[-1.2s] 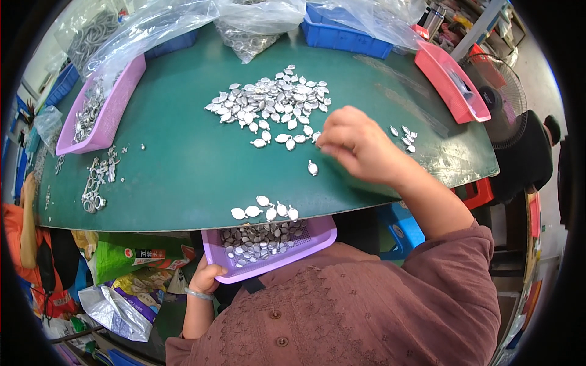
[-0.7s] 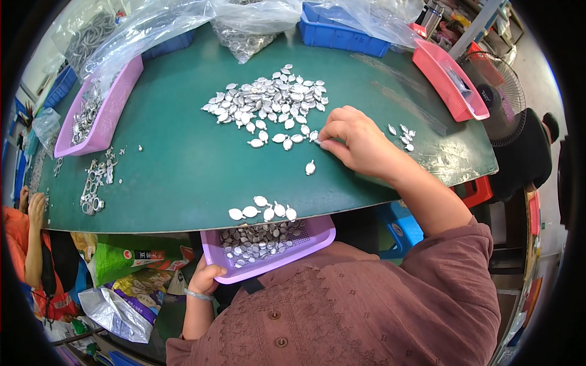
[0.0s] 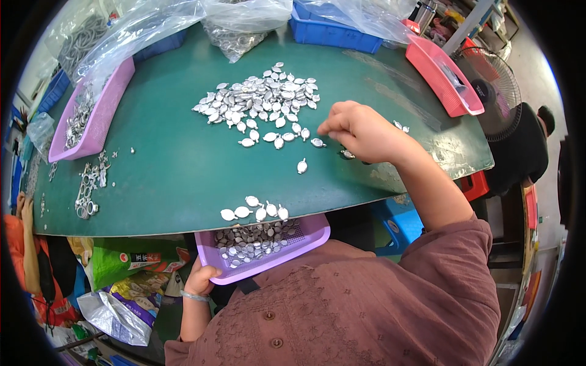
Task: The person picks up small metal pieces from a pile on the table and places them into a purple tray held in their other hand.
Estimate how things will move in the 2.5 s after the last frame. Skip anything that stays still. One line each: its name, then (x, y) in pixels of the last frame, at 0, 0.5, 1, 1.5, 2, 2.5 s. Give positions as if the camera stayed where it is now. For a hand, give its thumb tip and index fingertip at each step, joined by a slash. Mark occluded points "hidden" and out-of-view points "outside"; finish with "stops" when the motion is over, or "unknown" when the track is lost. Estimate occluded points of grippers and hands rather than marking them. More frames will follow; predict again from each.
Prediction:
leaf-shaped silver metal piece: (296, 128) (296, 128) (296, 128) (300, 128) (305, 132) (315, 139)
right hand: (333, 133)/(326, 133) (311, 168)/(306, 158) (323, 139)/(311, 133) (307, 129)/(298, 125) (318, 138)/(307, 129) (317, 151)/(313, 138)

